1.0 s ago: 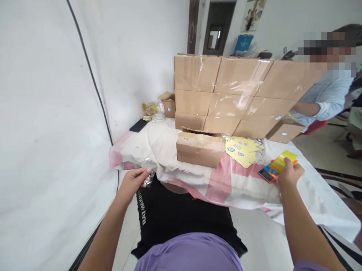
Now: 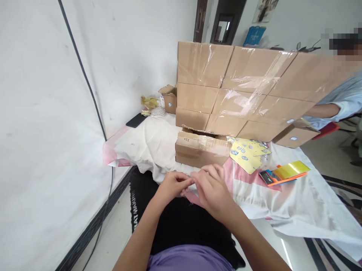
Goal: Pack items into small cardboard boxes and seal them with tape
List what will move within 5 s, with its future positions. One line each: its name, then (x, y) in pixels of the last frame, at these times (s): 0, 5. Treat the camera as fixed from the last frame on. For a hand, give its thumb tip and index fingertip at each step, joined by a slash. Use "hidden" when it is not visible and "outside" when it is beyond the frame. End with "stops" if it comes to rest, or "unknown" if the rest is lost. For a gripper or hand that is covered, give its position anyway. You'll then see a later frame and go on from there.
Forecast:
left hand: (192, 179)/(189, 186) (171, 99)/(169, 95)

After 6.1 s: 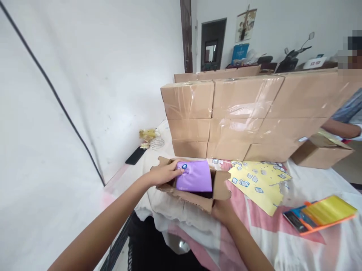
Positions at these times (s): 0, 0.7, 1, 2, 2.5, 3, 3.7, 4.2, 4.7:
orange and blue tape dispenser with yellow roll: (320, 215) (320, 215) (320, 215) (320, 215) (312, 211) (298, 233) (287, 246) (271, 235) hidden
small cardboard box with torn flaps: (192, 188) (188, 188) (188, 189) (186, 191) (188, 195) (188, 201) stops
purple tissue pack: (194, 176) (194, 180) (192, 183) hidden hidden hidden hidden hidden hidden
left hand: (181, 164)/(180, 158) (208, 192)/(208, 188) (166, 179)/(168, 170) (206, 192)/(204, 180) (203, 196)/(203, 184) (280, 258)/(276, 238) outside outside/(265, 263) outside

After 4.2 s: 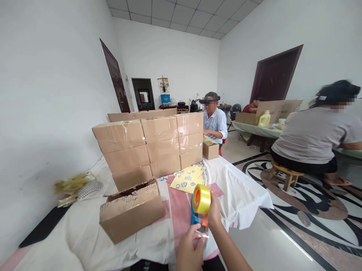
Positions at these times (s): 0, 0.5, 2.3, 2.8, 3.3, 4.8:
orange and blue tape dispenser with yellow roll: (200, 206) hidden (225, 209) (218, 188) stops
strip of clear tape: hidden (202, 251) hidden hidden hidden (134, 188)
left hand: (204, 236)/(201, 227) (201, 263)/(199, 252) (164, 251)/(165, 254) unknown

